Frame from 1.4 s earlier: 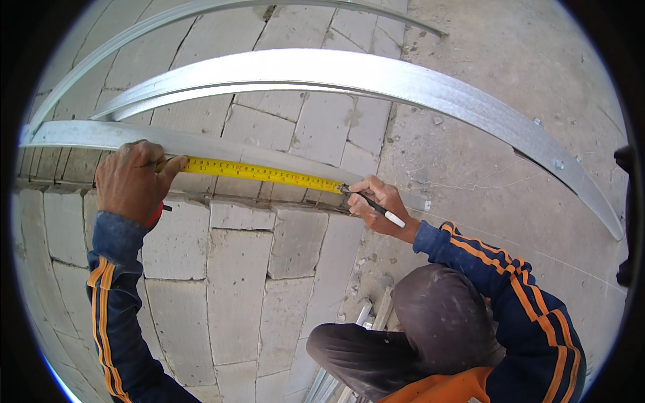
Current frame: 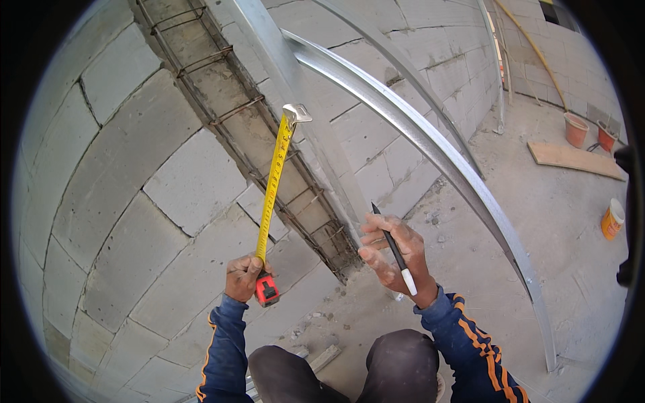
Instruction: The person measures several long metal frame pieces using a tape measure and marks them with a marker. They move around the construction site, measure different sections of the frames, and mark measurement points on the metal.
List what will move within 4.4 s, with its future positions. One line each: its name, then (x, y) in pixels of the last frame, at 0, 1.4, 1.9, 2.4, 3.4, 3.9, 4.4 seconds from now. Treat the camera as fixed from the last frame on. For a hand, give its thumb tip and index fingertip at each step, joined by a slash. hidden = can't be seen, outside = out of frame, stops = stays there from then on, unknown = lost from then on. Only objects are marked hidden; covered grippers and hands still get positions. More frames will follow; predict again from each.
red tape measure with yellow blade: (269, 201) (361, 160) (361, 160) (357, 163) (354, 161) (352, 158) (349, 159)
black marker with white cap: (396, 252) (372, 108) (368, 116) (367, 117) (365, 118) (362, 121) (357, 127)
left hand: (259, 256)/(269, 268) (374, 206)/(371, 206) (378, 208)/(374, 210) (373, 205)/(369, 207) (363, 186)/(345, 178) (360, 187)/(342, 180) (359, 189)/(341, 179)
right hand: (363, 248)/(371, 217) (337, 101)/(344, 85) (330, 107)/(341, 97) (331, 109)/(339, 100) (332, 107)/(338, 101) (329, 109)/(338, 99) (326, 112)/(334, 104)

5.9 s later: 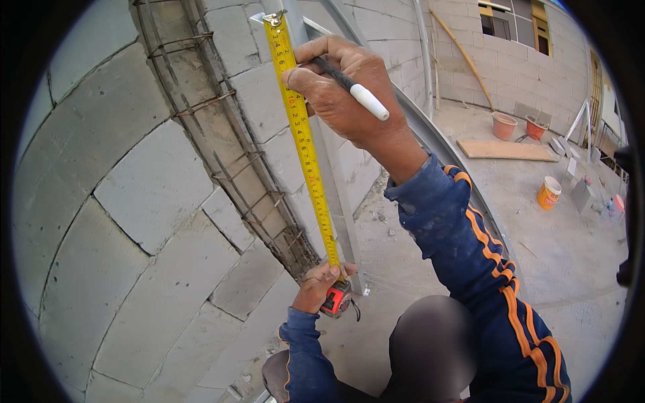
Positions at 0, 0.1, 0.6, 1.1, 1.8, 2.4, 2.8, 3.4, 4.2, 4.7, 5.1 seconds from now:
red tape measure with yellow blade: (311, 171) (309, 176) (224, 217) (218, 109) (263, 33) (267, 41) (220, 75) (259, 67) (256, 66) (264, 65) (242, 70)
black marker with white cap: (349, 86) (351, 87) (387, 195) (357, 210) (335, 210) (335, 202) (346, 205) (338, 204) (341, 202) (341, 202) (373, 195)
left hand: (339, 268)/(346, 276) (332, 281)/(340, 293) (129, 262)/(118, 276) (111, 51)/(90, 31) outside outside outside unknown
right hand: (291, 79)/(296, 67) (293, 77)/(300, 63) (342, 171)/(331, 177) (333, 206)/(339, 184) (325, 189)/(327, 180) (324, 181)/(326, 173) (325, 191)/(341, 177) (320, 185)/(333, 179) (320, 182)/(332, 179) (322, 182)/(333, 179) (354, 163)/(344, 153)

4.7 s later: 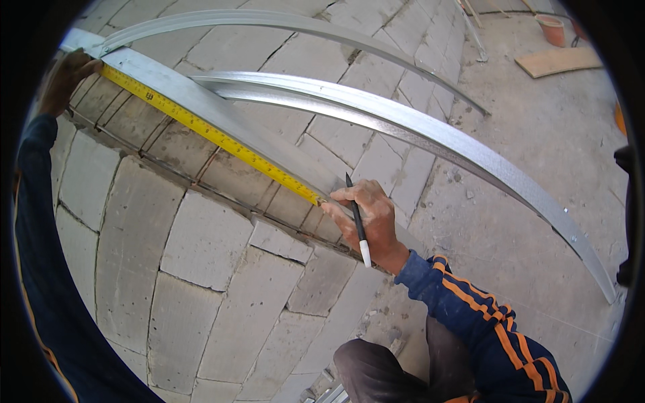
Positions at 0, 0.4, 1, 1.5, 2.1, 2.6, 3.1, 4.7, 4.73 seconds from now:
red tape measure with yellow blade: (209, 131) (216, 121) (199, 114) (201, 116) (200, 115) (210, 106) (210, 104) (138, 92) (137, 93)
black marker with white cap: (358, 221) (371, 224) (290, 131) (286, 123) (288, 122) (191, 32) (169, 24) (197, 129) (197, 132)
left hand: (96, 62)/(82, 69) (104, 66)/(92, 65) (110, 66)/(90, 65) (110, 65)/(91, 65) (112, 65)/(93, 67) (114, 63)/(99, 64) (117, 64)/(100, 60) (109, 89)/(98, 89) (108, 92)/(98, 93)
right hand: (331, 205)/(340, 199) (335, 195)/(327, 180) (238, 128)/(242, 123) (233, 123)/(238, 118) (237, 120)/(243, 115) (139, 54)/(148, 55) (128, 49)/(137, 52) (176, 105)/(162, 90) (180, 104)/(164, 90)

